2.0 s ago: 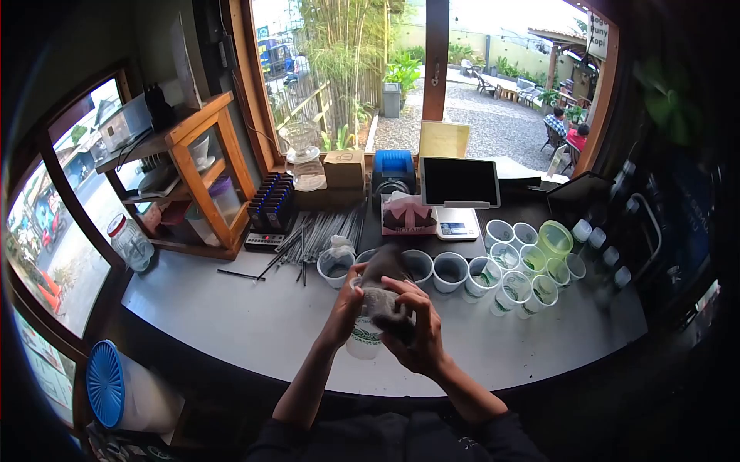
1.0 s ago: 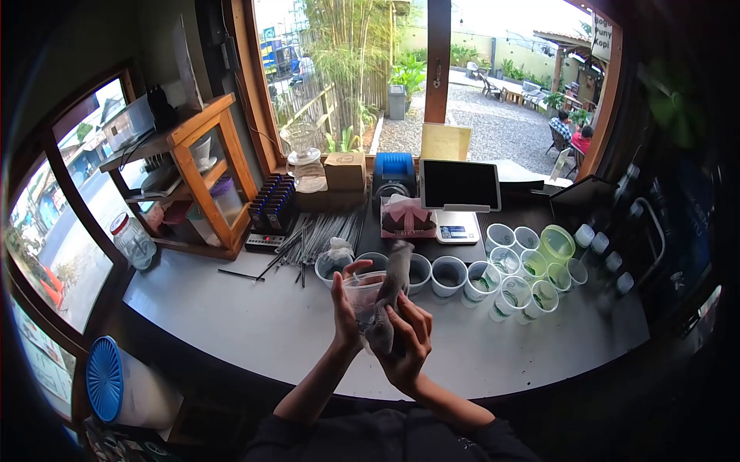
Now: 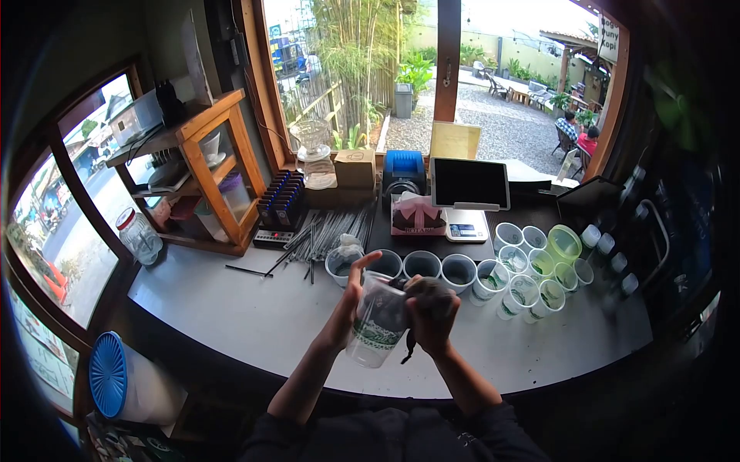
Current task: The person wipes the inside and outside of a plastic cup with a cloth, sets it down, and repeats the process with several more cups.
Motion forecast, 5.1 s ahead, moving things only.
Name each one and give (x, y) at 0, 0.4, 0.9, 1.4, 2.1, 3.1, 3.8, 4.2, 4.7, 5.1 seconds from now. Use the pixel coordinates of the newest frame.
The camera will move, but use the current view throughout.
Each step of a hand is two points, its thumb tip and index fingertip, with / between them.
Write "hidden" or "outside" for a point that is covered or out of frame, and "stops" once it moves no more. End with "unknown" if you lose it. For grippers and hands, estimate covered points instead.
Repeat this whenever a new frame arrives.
dark gray cloth: (428, 300) (437, 292) (410, 293) (411, 299) (408, 316) (384, 350) (403, 298) (387, 346) (441, 279) (399, 309)
clear plastic cup with green logo: (378, 322) (391, 310) (378, 303) (380, 293) (374, 317) (357, 336) (383, 351) (389, 370) (377, 307) (375, 332)
left hand: (348, 280)/(382, 261) (401, 322)/(396, 290) (365, 294)/(372, 267) (400, 319)/(367, 257) (377, 314)/(382, 299) (323, 316)/(375, 325) (365, 329)/(402, 350) (376, 362)/(389, 366) (355, 286)/(383, 288) (378, 313)/(382, 275)
right hand: (399, 300)/(404, 294) (414, 289)/(422, 286) (414, 286)/(416, 260) (413, 283)/(414, 278) (411, 301)/(409, 294) (385, 338)/(388, 318) (397, 288)/(368, 288) (363, 336)/(358, 329) (451, 264)/(440, 250) (403, 285)/(407, 287)

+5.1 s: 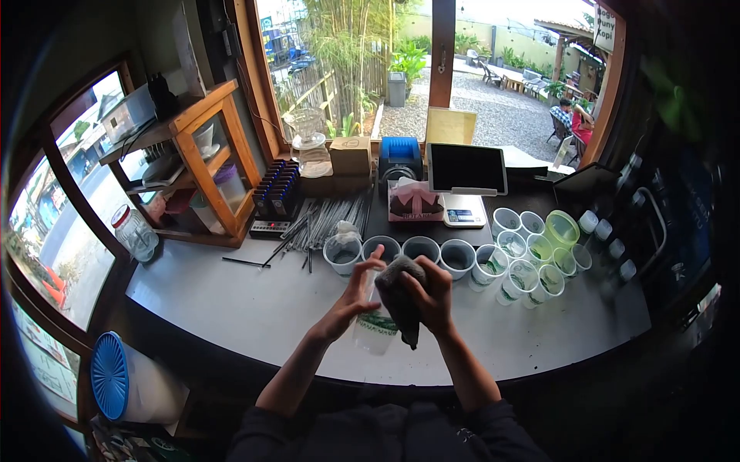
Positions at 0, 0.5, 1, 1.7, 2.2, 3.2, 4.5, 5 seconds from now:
dark gray cloth: (400, 295) (355, 322) (401, 255) (435, 246) (440, 236) (369, 316) (350, 312) (355, 310)
clear plastic cup with green logo: (377, 319) (357, 278) (373, 288) (379, 282) (387, 289) (376, 261) (309, 248) (310, 246)
left hand: (379, 299)/(382, 261) (335, 253)/(338, 262) (364, 278)/(388, 274) (351, 287)/(380, 266) (342, 288)/(377, 281) (335, 267)/(369, 249) (318, 268)/(317, 258) (354, 271)/(352, 247)
right hand: (403, 270)/(408, 272) (347, 333)/(349, 297) (398, 262)/(411, 236) (428, 242)/(429, 218) (437, 232)/(426, 207) (355, 313)/(368, 283) (355, 322)/(345, 295) (353, 329)/(357, 290)

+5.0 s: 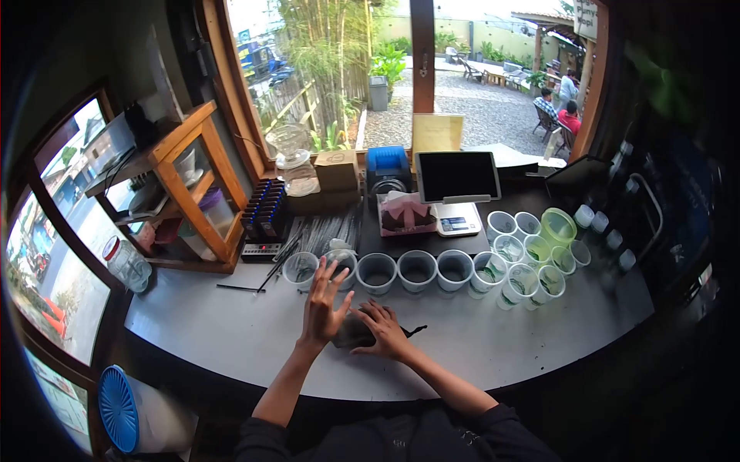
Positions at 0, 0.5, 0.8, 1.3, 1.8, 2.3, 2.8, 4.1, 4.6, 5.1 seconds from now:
dark gray cloth: (355, 330) (372, 329) (372, 329) (372, 329) (372, 329) (372, 329) (372, 329) (405, 342) (452, 329) (431, 357)
clear plastic cup with green logo: (583, 218) (583, 218) (583, 218) (583, 218) (587, 216) (605, 189) (575, 254) (361, 328) (402, 331) (408, 349)
left hand: (351, 294)/(346, 270) (533, 300)/(543, 284) (598, 296)/(607, 279) (600, 218)/(593, 197) (600, 217)/(590, 205) (603, 195)/(589, 188) (590, 278)/(553, 230) (358, 346)/(370, 298) (404, 331)/(414, 303) (422, 332)/(428, 319)
right hand: (355, 350)/(355, 311) (518, 328)/(520, 321) (602, 304)/(599, 305) (601, 261)/(605, 247) (575, 263)/(586, 243) (583, 260)/(585, 251) (584, 264)/(589, 225) (410, 313)/(410, 322) (459, 311)/(449, 311) (437, 337)/(444, 331)

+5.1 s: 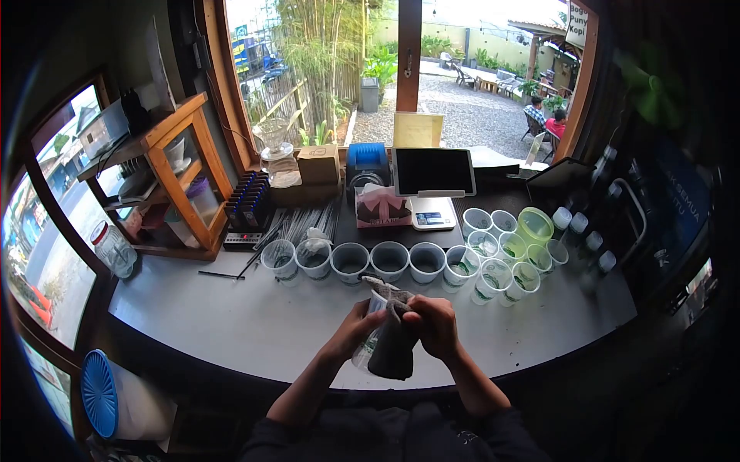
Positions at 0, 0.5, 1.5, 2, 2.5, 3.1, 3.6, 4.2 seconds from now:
dark gray cloth: (394, 338) (409, 334) (396, 331) (408, 334) (387, 326) (403, 304) (381, 324) (401, 337)
clear plastic cup with green logo: (375, 333) (378, 334) (375, 310) (372, 322) (390, 292) (369, 297) (389, 276) (375, 316)
left hand: (386, 312)/(395, 303) (368, 294)/(402, 309) (395, 334)/(368, 282) (368, 324)/(371, 290) (399, 335)/(381, 282) (385, 322)/(373, 285) (394, 321)/(366, 273) (359, 326)/(398, 310)
right hand: (398, 317)/(408, 313) (407, 311)/(413, 309) (395, 304)/(412, 291) (409, 305)/(439, 299) (394, 292)/(406, 285) (400, 281)/(411, 262) (390, 288)/(396, 282) (420, 315)/(414, 297)

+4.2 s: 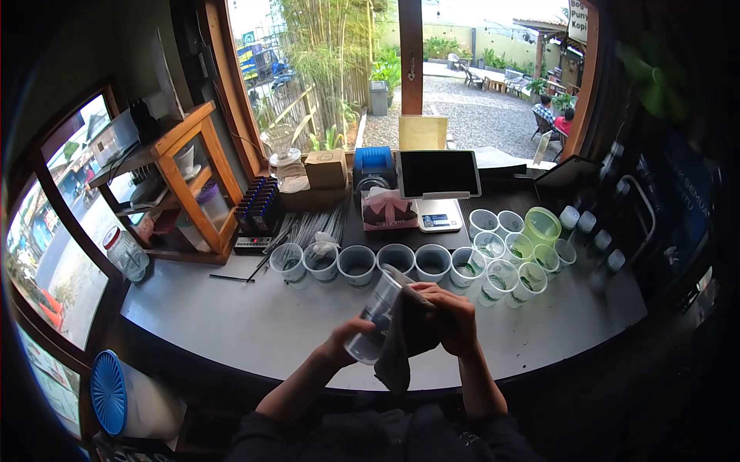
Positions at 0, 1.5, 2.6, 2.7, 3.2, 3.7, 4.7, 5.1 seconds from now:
dark gray cloth: (401, 337) (428, 296) (438, 248) (428, 253) (456, 287) (404, 280) (375, 316) (380, 314)
clear plastic cup with green logo: (377, 316) (403, 303) (427, 302) (426, 306) (399, 301) (370, 309) (301, 289) (302, 290)
left hand: (360, 325)/(400, 311) (351, 288)/(422, 298) (393, 298)/(437, 289) (391, 303)/(438, 297) (374, 300)/(407, 277) (363, 315)/(384, 295) (311, 305)/(307, 296) (373, 308)/(365, 292)
right hand: (419, 315)/(413, 298) (417, 309)/(413, 280) (453, 273)/(458, 252) (467, 261)/(453, 240) (455, 257)/(452, 268) (392, 276)/(406, 264) (337, 323)/(341, 311) (356, 333)/(354, 308)

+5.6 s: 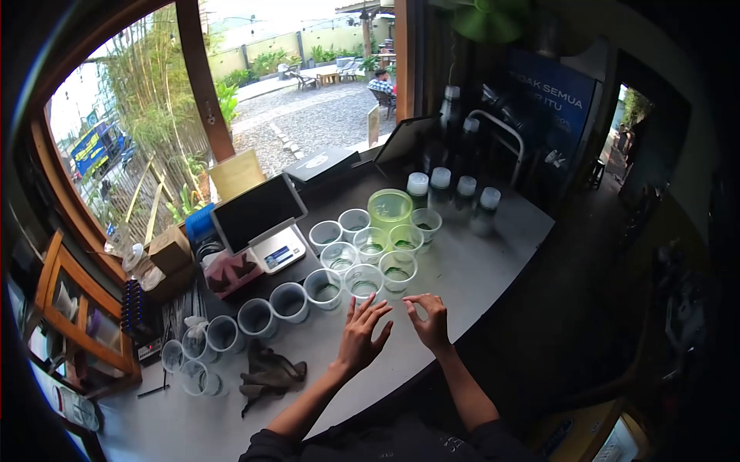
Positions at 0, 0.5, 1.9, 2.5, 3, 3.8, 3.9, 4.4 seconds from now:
dark gray cloth: (269, 374) (269, 374) (269, 374) (269, 374) (272, 370) (226, 398) (231, 399) (241, 391)
clear plastic cup with green logo: (417, 188) (417, 188) (393, 163) (289, 296) (172, 385) (227, 421) (246, 425) (250, 424)
left hand: (390, 325)/(390, 308) (438, 206)/(434, 193) (380, 174)/(372, 179) (305, 317)/(279, 277) (170, 394)/(162, 365) (216, 408)/(212, 384) (227, 405)/(228, 387) (213, 398)/(239, 389)
right hand: (408, 304)/(407, 301) (458, 245)/(456, 240) (446, 213)/(441, 210) (303, 322)/(295, 254) (251, 397)/(240, 385) (214, 428)/(208, 405) (215, 420)/(229, 406) (224, 403)/(228, 397)

